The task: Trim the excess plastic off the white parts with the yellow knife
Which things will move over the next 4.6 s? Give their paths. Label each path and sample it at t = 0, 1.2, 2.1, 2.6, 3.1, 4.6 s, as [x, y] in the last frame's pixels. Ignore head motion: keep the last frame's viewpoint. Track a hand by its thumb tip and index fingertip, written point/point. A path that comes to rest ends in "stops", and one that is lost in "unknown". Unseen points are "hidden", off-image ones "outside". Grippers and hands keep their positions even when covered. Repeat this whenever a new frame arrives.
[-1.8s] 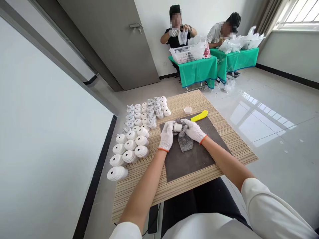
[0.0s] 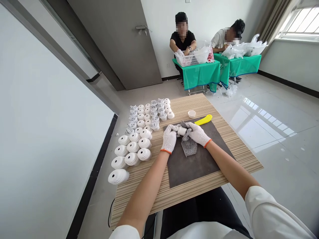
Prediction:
gray cloth: [188, 143] [188, 145] [188, 144] [190, 141] [186, 137] [196, 121]
white and gray plastic part: [181, 131] [181, 133] [181, 132] [184, 125] [181, 121] [190, 110]
left hand: [177, 131]/[176, 130] [177, 132]/[176, 132] [176, 132]/[177, 131] [177, 124]/[180, 123] unknown
right hand: [185, 131]/[181, 126] [186, 133]/[182, 127] [185, 132]/[181, 127] [189, 128]/[187, 125] [186, 123]/[187, 123] [194, 108]/[190, 106]

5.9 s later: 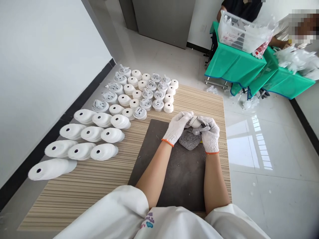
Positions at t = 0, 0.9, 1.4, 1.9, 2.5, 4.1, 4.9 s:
gray cloth: [191, 137] [199, 127] [203, 138] [208, 134] [214, 139] [212, 132] [214, 142]
white and gray plastic part: [195, 122] [194, 123] [203, 123] [204, 124] [213, 126] [204, 127] [208, 128]
left hand: [192, 113]/[193, 116] [192, 114]/[196, 117] [196, 116]/[199, 116] unknown
right hand: [199, 123]/[200, 121] [204, 125]/[195, 124] [211, 128]/[204, 114] [212, 127]/[203, 118] [218, 128]/[214, 116] [214, 130]/[205, 125] [219, 131]/[210, 120]

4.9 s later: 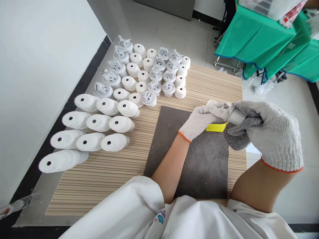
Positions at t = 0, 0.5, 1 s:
left hand: [227, 115]/[228, 115] [225, 107]/[231, 107] [227, 117]/[231, 106]

